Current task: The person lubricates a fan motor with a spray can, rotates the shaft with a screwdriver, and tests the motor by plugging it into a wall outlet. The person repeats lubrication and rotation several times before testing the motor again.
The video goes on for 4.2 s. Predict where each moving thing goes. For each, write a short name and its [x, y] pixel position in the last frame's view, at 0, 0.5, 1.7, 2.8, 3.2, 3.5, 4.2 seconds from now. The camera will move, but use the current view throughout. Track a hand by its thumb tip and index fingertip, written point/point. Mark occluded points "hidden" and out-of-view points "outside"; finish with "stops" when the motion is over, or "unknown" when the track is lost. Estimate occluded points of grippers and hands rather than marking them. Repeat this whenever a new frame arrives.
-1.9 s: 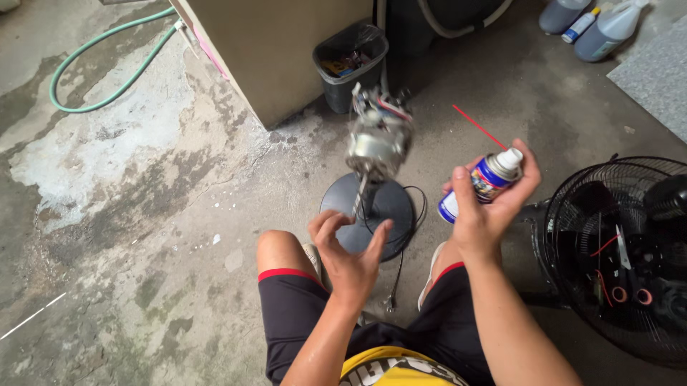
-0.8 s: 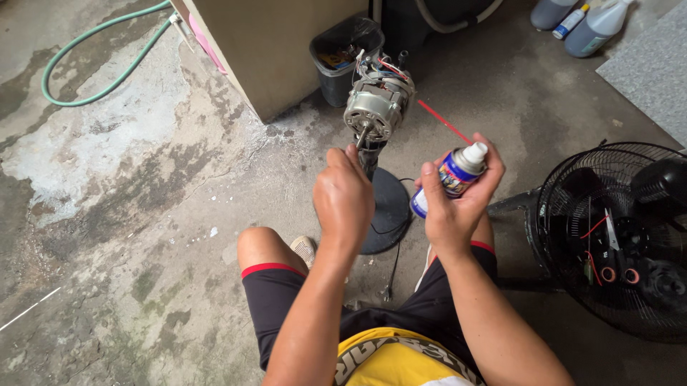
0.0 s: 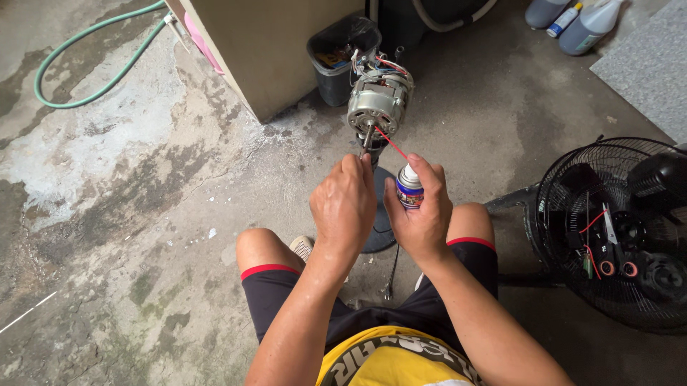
blue spray can with red straw: [410, 190] [408, 190] [141, 359] [417, 201] [410, 200] stops
pedestal fan with exposed silver motor: [379, 102] [380, 100] [371, 113] [373, 103] [384, 108] [381, 107] [379, 116]
left hand: [367, 158]/[356, 176] [373, 157]/[362, 178] [369, 146]/[358, 158] [363, 160]/[350, 178] [363, 160]/[366, 182] [372, 165]/[365, 185] [377, 169]/[365, 186]
right hand: [387, 182]/[416, 158] [389, 181]/[411, 160] [160, 364]/[137, 317] [393, 194]/[423, 169] [390, 191]/[412, 171] [391, 188]/[413, 167] [390, 191]/[407, 169]

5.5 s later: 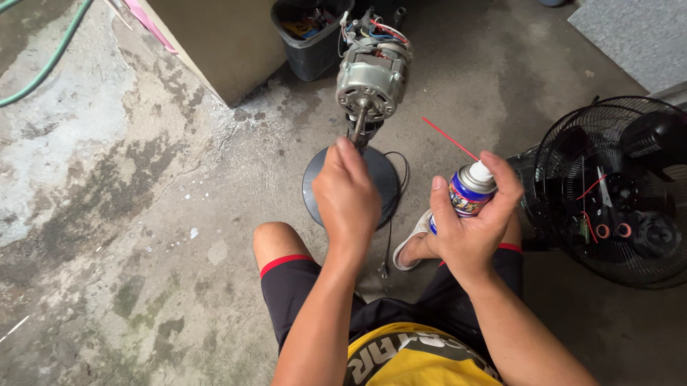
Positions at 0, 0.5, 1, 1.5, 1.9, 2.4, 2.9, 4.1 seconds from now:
blue spray can with red straw: [467, 193] [487, 195] [506, 195] [657, 217] [657, 230] [646, 215] [636, 219] [651, 233]
pedestal fan with exposed silver motor: [371, 77] [376, 86] [384, 83] [412, 78] [412, 71] [353, 76] [357, 86] [353, 75]
left hand: [349, 140]/[355, 162] [371, 150]/[360, 171] [358, 142]/[372, 173] [394, 141]/[379, 168] [381, 136]/[394, 158] [348, 162]/[340, 174] [406, 158]/[395, 134] [408, 140]/[400, 115]
right hand: [436, 185]/[488, 160] [448, 186]/[498, 163] [459, 186]/[508, 159] [628, 209]/outside [642, 227]/[682, 228] [632, 216]/[663, 207] [622, 222]/[650, 210] [640, 240]/[684, 220]

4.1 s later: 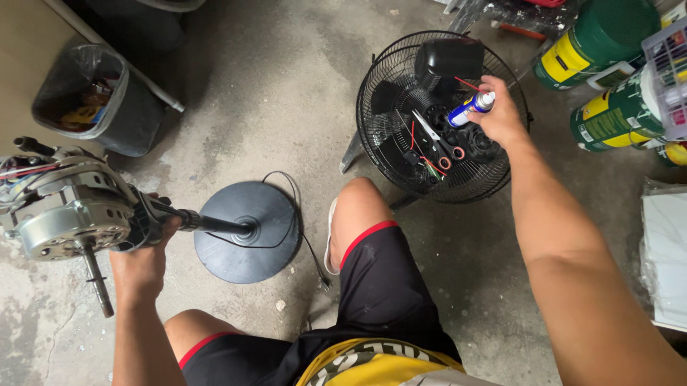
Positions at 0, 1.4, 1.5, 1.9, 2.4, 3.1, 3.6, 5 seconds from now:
blue spray can with red straw: [469, 109] [392, 199] stops
pedestal fan with exposed silver motor: [67, 206] [94, 145] [96, 146] [67, 153] [109, 136] [89, 134] [80, 139] [116, 121]
left hand: [180, 220]/[155, 201] [164, 202]/[88, 191] [164, 208]/[86, 197] [168, 216]/[96, 206] [182, 209]/[110, 199] [187, 219]/[125, 211] outside [114, 184]/[29, 164]
right hand: [470, 118]/[485, 79] [152, 116]/[160, 111] [151, 110]/[170, 114] [145, 139]/[145, 126] [171, 98]/[194, 118] [152, 98]/[184, 132] [141, 109]/[154, 105] [182, 109]/[187, 106]

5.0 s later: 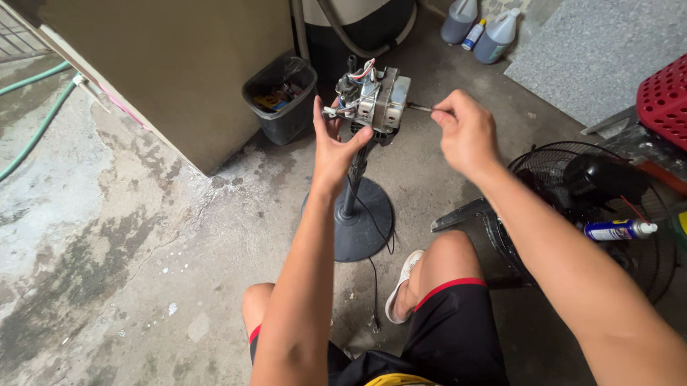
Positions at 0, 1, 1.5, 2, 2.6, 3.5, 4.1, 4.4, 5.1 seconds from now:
pedestal fan with exposed silver motor: [379, 100] [363, 99] [388, 94] [434, 115] [471, 220] [500, 314] [507, 221] [496, 175] [415, 113]
left hand: [371, 132]/[317, 97] [385, 145]/[330, 131] [397, 132]/[333, 109] [451, 156]/[383, 110] [440, 276]/[405, 191] [479, 385]/[452, 304] [449, 279]/[435, 219] [456, 229]/[433, 174] [428, 159]/[379, 117]
right hand: [438, 111]/[441, 111] [429, 112]/[430, 108] [459, 87]/[463, 115] [520, 115]/[512, 129] [557, 222]/[557, 216] [565, 249]/[561, 249] [557, 169]/[560, 169] [570, 145]/[561, 164] [451, 149]/[460, 159]

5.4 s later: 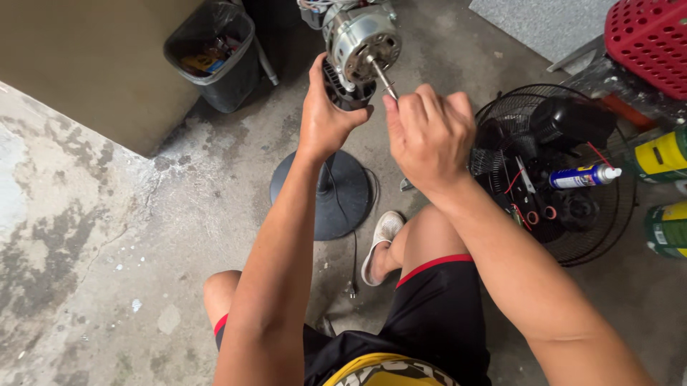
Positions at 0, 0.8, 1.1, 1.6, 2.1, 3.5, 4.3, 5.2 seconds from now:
blue spray can with red straw: [583, 177] [583, 177] [583, 177] [583, 177] [583, 177] [583, 177] [576, 177] [400, 109]
pedestal fan with exposed silver motor: [359, 38] [353, 34] [345, 35] [348, 49] [359, 54] [346, 53] [325, 45] [308, 27]
left hand: [371, 109]/[327, 50] [370, 105]/[326, 50] [365, 105]/[325, 54] [374, 105]/[322, 65] [378, 117]/[314, 82] [395, 111]/[407, 111] [326, 61]/[323, 74] [357, 84]/[357, 100]
right hand: [388, 98]/[405, 114] [396, 74]/[408, 93] [375, 97]/[400, 102] [411, 87]/[409, 117] [413, 93]/[419, 114] [451, 138]/[453, 133] [563, 173]/[591, 167] [377, 114]/[403, 64]

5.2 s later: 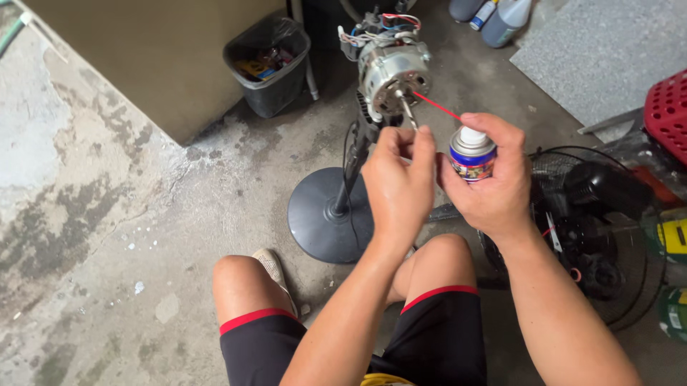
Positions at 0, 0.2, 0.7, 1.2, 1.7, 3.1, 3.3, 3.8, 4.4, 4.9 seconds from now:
blue spray can with red straw: [472, 159] [457, 157] [445, 159] [442, 158] [446, 161] [620, 225] [623, 251] [613, 246] [647, 268] [647, 268]
pedestal fan with exposed silver motor: [392, 71] [392, 74] [390, 75] [391, 73] [397, 75] [400, 92] [417, 89] [447, 97] [426, 112] [416, 85]
left hand: [426, 128]/[419, 142] [428, 131]/[423, 145] [425, 132]/[421, 147] [428, 131]/[423, 145] [433, 133]/[427, 147] [395, 146]/[398, 155] [399, 142]/[400, 154] [413, 153]/[415, 158] [402, 150]/[403, 158] [402, 127]/[403, 142]
right hand: [438, 158]/[478, 118] [432, 154]/[466, 118] [430, 154]/[459, 115] [430, 150]/[460, 115] [436, 151]/[465, 115] [588, 209]/[644, 210] [594, 241]/[627, 242] [591, 243]/[620, 236] [372, 232]/[386, 211] [354, 310]/[358, 312]

